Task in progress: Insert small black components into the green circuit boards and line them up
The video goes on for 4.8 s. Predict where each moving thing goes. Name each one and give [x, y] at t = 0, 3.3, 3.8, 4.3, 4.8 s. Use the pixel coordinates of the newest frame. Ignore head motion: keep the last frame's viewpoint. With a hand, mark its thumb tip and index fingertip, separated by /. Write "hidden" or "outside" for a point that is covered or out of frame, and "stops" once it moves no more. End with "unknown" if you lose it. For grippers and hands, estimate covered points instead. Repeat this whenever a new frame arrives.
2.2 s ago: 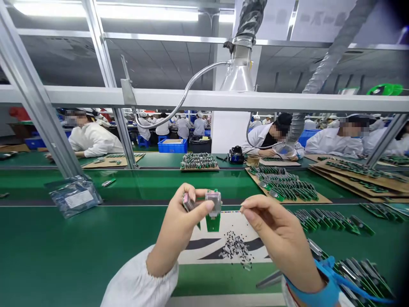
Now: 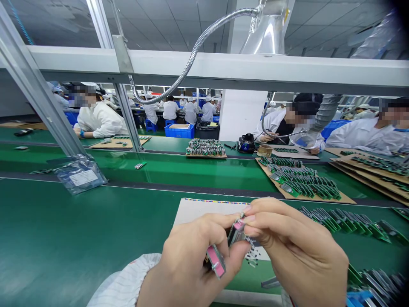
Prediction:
green circuit board with display: [215, 260] hidden [168, 162] [156, 181] [165, 181]
green circuit board with display: [140, 165] hidden [181, 154] [182, 165] [197, 171]
right hand: [249, 221]/[246, 232] outside [349, 250]/[349, 248] [244, 258]/[246, 252] [242, 254]/[245, 253]

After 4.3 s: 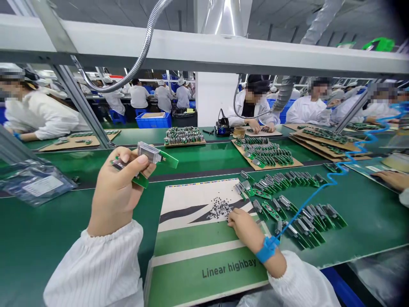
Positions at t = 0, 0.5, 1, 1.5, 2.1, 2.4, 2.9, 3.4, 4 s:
green circuit board with display: [130, 172] [140, 171] [146, 174] [173, 206] [175, 210] [175, 210] [177, 210] [177, 208] [189, 222]
green circuit board with display: [157, 155] [169, 158] [169, 166] [203, 195] [203, 197] [202, 197] [202, 196] [203, 193] [205, 197]
left hand: [155, 157]/[128, 163] [164, 158]/[140, 165] [172, 161]/[150, 168] [204, 200]/[180, 209] [203, 207]/[181, 215] [204, 207]/[182, 213] [204, 205]/[182, 213] [203, 203]/[183, 211] [208, 207]/[194, 222]
right hand: [225, 223]/[226, 219] [223, 221]/[225, 219] [226, 209]/[219, 217] [222, 191]/[216, 189] [221, 193]/[216, 192] [219, 191]/[216, 196] [217, 189]/[217, 192] [214, 191]/[217, 177] [216, 187]/[217, 184]

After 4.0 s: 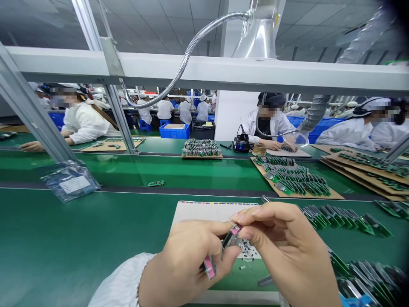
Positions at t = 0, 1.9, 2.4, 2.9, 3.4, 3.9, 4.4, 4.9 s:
green circuit board with display: [208, 266] [163, 177] [162, 178] [196, 209] [184, 217] [196, 258] [197, 261] [197, 262]
green circuit board with display: [231, 236] [405, 276] hidden hidden hidden hidden hidden hidden
green circuit board with display: [156, 183] [167, 173] [169, 172] [206, 205] [211, 210] [227, 248] stops
left hand: [231, 248]/[216, 272] [175, 165]/[166, 170] [169, 166]/[170, 164] [209, 189]/[199, 194] [217, 218]/[190, 220] [238, 264]/[205, 266] [240, 271]/[204, 273] [239, 262]/[206, 269]
right hand: [244, 224]/[250, 224] outside [304, 237]/[306, 233] [238, 254]/[241, 260] [246, 212]/[247, 205] [251, 240]/[251, 246] [251, 250]/[242, 255] [243, 239]/[243, 244]

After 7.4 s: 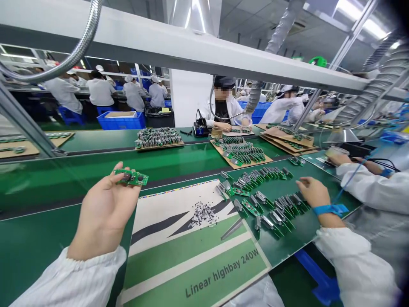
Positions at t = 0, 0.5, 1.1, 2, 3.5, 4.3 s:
green circuit board with display: [132, 177] [128, 179] [168, 210] [174, 208] [179, 234] [179, 231]
left hand: [130, 177]/[120, 163] [124, 179]/[115, 161] [176, 200]/[174, 185] [173, 188]/[180, 179] [212, 260]/[189, 246] [209, 254]/[192, 237]
right hand: [290, 176]/[292, 173] [203, 227]/[204, 223] [207, 213]/[203, 220] [199, 214]/[196, 212] [196, 222]/[179, 230] [191, 223]/[192, 209]

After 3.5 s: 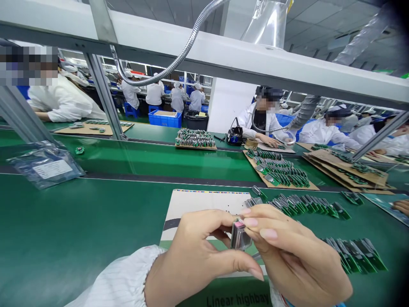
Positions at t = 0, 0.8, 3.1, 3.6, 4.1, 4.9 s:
green circuit board with display: [80, 150] [80, 150] [80, 150] [156, 144] [168, 150] [260, 171]
left hand: [273, 277]/[245, 252] [273, 269]/[247, 243] [141, 156]/[135, 153] [146, 156]/[142, 152] [146, 149]/[147, 150] [194, 192]/[194, 168]
right hand: [255, 230]/[259, 233] [257, 229]/[272, 217] unknown

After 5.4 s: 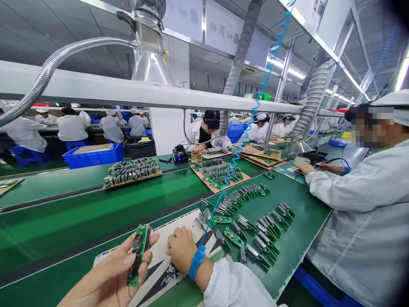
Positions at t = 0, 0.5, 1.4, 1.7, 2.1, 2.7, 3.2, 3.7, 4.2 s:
green circuit board with display: [139, 254] [140, 255] [139, 255] [138, 252] [127, 257] [106, 281] [111, 282] [106, 286] [105, 288]
left hand: [129, 269]/[134, 233] [140, 256]/[144, 236] [136, 243]/[138, 234] [132, 244]/[139, 232] [130, 242]/[137, 237] [132, 249]/[137, 244] [139, 266]/[148, 256] [141, 277]/[138, 273] [139, 279]/[139, 268]
right hand: [165, 253]/[169, 244] [165, 255]/[170, 247] [165, 256]/[167, 253] [161, 251]/[163, 250] [167, 232]/[165, 223] [158, 240]/[150, 245] [149, 254]/[131, 264] [152, 258]/[128, 273] [157, 256]/[143, 290]

